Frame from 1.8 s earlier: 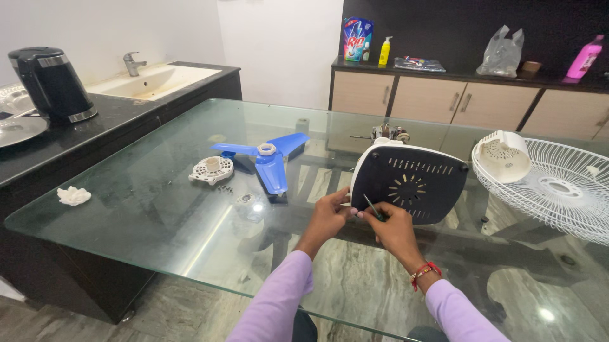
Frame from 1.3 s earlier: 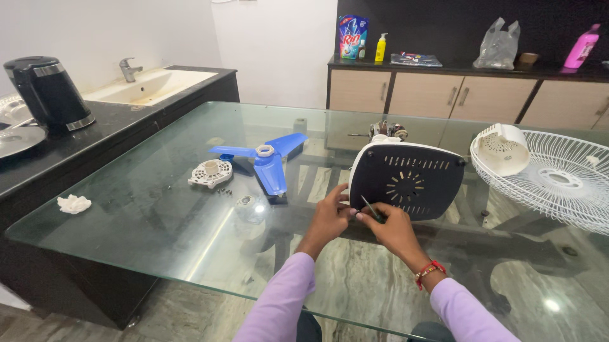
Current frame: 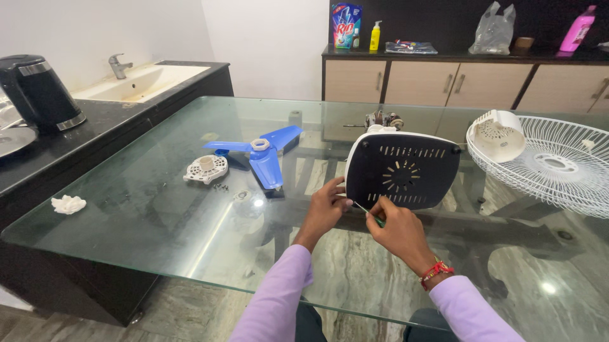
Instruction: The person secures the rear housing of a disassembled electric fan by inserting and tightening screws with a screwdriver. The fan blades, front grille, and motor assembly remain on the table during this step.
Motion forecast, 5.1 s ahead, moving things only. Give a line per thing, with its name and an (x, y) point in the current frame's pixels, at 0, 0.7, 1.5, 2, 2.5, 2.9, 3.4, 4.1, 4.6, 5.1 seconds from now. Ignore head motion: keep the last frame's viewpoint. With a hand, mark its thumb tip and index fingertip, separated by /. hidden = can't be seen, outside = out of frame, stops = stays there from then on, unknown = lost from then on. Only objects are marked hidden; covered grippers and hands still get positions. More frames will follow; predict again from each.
green-handled screwdriver: (375, 218) (369, 214) (368, 216) stops

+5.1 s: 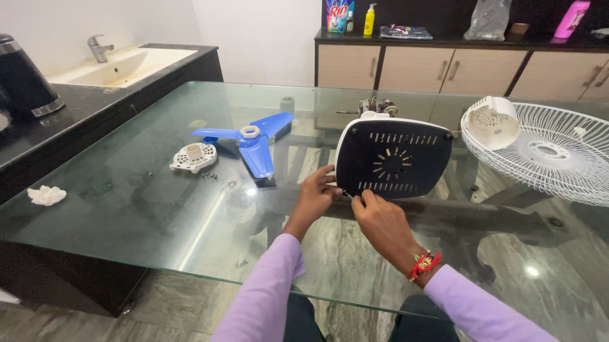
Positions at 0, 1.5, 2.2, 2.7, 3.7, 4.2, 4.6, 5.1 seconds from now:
right hand: (365, 209)/(360, 198) (356, 204)/(362, 209) (357, 197)/(351, 202) (354, 204)/(359, 208) (355, 199)/(356, 203) (354, 198)/(361, 203) (348, 204)/(357, 210) (352, 197)/(355, 204)

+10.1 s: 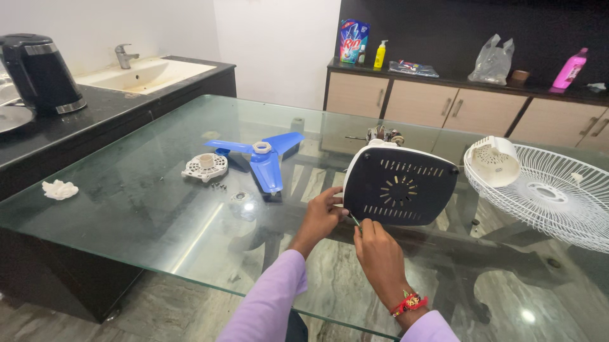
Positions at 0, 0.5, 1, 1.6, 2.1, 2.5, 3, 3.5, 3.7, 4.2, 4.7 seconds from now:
right hand: (356, 230)/(365, 234) (355, 229)/(364, 233) (355, 226)/(365, 234) (363, 221)/(360, 227) (362, 225)/(366, 226) (357, 226)/(367, 235) (359, 223)/(369, 231) (369, 221)/(366, 229) (364, 223)/(368, 226) stops

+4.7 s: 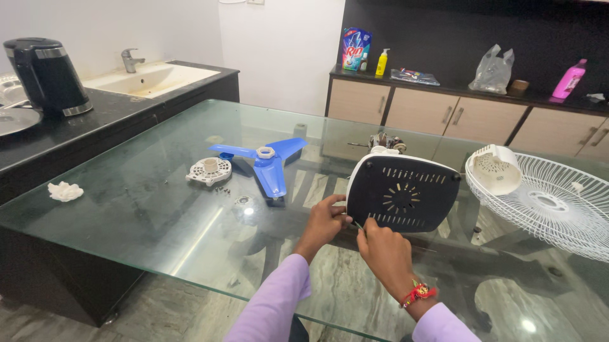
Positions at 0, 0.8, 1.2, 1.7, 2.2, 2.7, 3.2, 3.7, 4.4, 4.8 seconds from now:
right hand: (360, 230)/(370, 235) (366, 231)/(367, 237) (364, 232)/(369, 238) (364, 226)/(367, 235) (362, 227)/(357, 232) (364, 233)/(367, 229) (361, 232)/(365, 228) (361, 231)/(366, 227) (359, 235)/(366, 241) (356, 234)/(366, 246)

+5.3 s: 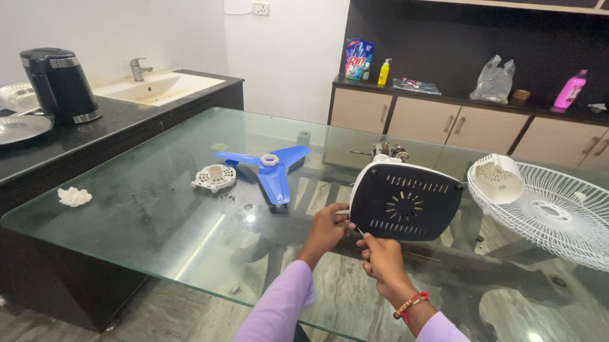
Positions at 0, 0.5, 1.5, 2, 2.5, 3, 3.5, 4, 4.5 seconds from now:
green-handled screwdriver: (369, 242) (375, 242) (366, 242) (368, 242) (377, 247) (448, 256) (487, 293) stops
left hand: (351, 224)/(351, 207) (352, 226)/(351, 207) (352, 226)/(351, 208) (352, 227)/(350, 209) (353, 226)/(353, 208) (348, 223)/(348, 204) (349, 224)/(345, 203) (349, 224)/(344, 202) (343, 221)/(339, 202)
right hand: (367, 237)/(359, 247) (370, 237)/(366, 250) (361, 240)/(370, 252) (366, 236)/(359, 252) (374, 236)/(365, 246) (443, 254)/(448, 252) (480, 274)/(492, 279) (498, 229)/(501, 233) (505, 238)/(506, 239)

